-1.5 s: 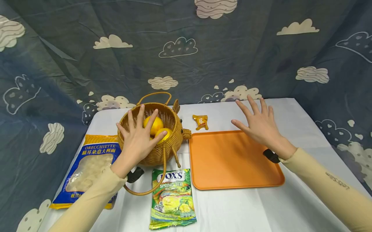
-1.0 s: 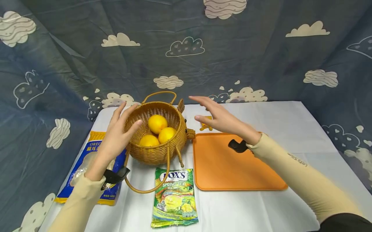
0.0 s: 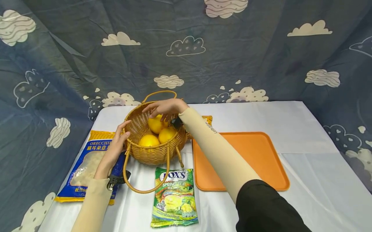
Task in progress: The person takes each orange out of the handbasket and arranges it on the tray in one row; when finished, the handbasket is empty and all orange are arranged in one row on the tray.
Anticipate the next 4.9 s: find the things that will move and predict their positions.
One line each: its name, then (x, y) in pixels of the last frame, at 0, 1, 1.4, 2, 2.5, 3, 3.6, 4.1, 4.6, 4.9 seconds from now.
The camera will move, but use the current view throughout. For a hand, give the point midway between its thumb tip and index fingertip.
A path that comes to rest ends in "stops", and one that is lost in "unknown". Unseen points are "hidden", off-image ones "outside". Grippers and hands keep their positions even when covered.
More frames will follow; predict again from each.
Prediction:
yellow orange: (158, 124) (156, 123) (152, 120) (177, 110) (212, 133) (210, 151) stops
right hand: (152, 114) (156, 120) (152, 115) (181, 103) (214, 127) (212, 147) (215, 142) (196, 118) (160, 116) (158, 124)

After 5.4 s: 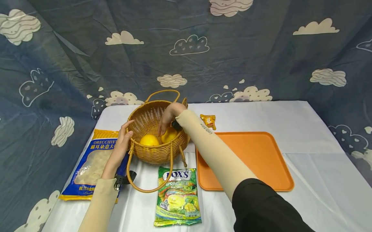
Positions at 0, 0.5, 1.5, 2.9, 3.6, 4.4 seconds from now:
yellow orange: (170, 135) (168, 136) (175, 112) (241, 138) (238, 147) (236, 152)
right hand: (165, 135) (165, 136) (177, 105) (244, 134) (238, 142) (238, 145)

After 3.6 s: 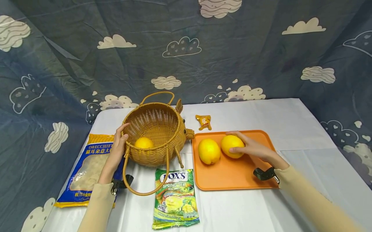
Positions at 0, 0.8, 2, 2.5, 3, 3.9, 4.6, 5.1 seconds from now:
yellow orange: (144, 144) (144, 144) (144, 144) (144, 144) (144, 144) (144, 144) (146, 143) (154, 122)
right hand: (233, 141) (233, 144) (230, 140) (232, 139) (219, 124) (146, 129) (143, 141) (153, 117)

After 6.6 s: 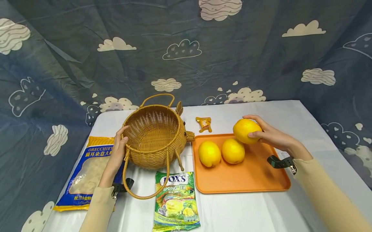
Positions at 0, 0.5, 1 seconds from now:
yellow orange: (248, 131) (255, 144) (257, 151)
right hand: (250, 125) (257, 137) (255, 143)

